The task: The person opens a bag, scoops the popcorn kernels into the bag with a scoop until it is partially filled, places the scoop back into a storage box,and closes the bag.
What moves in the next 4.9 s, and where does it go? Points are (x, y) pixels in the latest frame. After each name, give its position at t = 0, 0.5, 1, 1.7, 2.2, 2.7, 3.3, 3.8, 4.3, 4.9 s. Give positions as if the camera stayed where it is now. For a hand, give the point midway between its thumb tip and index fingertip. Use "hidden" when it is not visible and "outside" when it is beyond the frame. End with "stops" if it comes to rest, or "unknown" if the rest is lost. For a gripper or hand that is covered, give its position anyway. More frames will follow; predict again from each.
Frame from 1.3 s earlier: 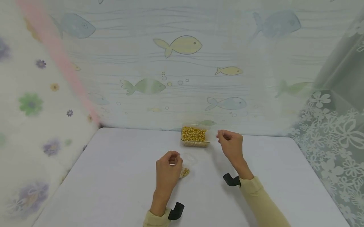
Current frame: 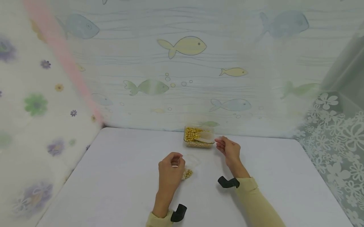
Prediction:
translucent plastic scoop: (206, 137) (205, 137) (204, 134) (206, 134) (207, 134) (208, 135) (206, 148) (204, 154) (200, 157) (207, 147)
right hand: (218, 137) (216, 139) (218, 140) (222, 140) (224, 140) (227, 141) (226, 146) (222, 149) (214, 149) (223, 140)

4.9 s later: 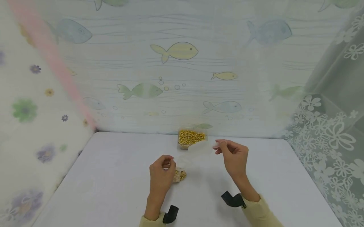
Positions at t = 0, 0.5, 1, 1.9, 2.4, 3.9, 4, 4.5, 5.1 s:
translucent plastic scoop: (201, 149) (203, 138) (196, 139) (198, 136) (198, 135) (198, 157) stops
right hand: (216, 142) (215, 134) (205, 137) (210, 140) (213, 140) (211, 152) stops

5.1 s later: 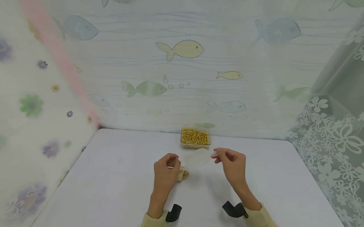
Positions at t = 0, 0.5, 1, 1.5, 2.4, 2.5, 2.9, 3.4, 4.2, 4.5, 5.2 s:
translucent plastic scoop: (199, 157) (208, 140) (206, 137) (199, 138) (198, 137) (198, 137) (198, 136) (200, 138) (201, 144) (201, 151) (199, 157)
right hand: (215, 150) (223, 138) (218, 135) (210, 136) (210, 140) (211, 140) (212, 143) (215, 144) (217, 147) (217, 149) (213, 150)

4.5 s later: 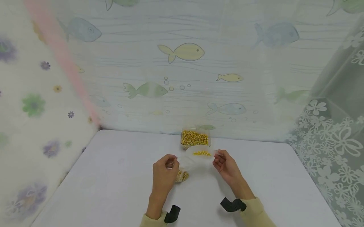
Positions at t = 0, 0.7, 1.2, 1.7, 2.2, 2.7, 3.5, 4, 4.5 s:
translucent plastic scoop: (201, 152) (199, 158) (196, 161) (197, 160) (202, 158) (200, 158) (207, 140) (200, 140) (199, 140)
right hand: (217, 151) (213, 152) (209, 152) (212, 152) (219, 151) (217, 151) (221, 138) (210, 138) (209, 140)

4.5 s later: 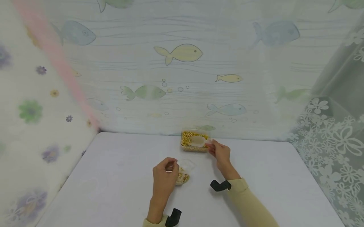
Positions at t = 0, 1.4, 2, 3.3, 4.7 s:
translucent plastic scoop: (199, 141) (199, 137) (198, 144) (198, 164) (194, 158)
right hand: (210, 141) (215, 141) (216, 144) (214, 156) (208, 151)

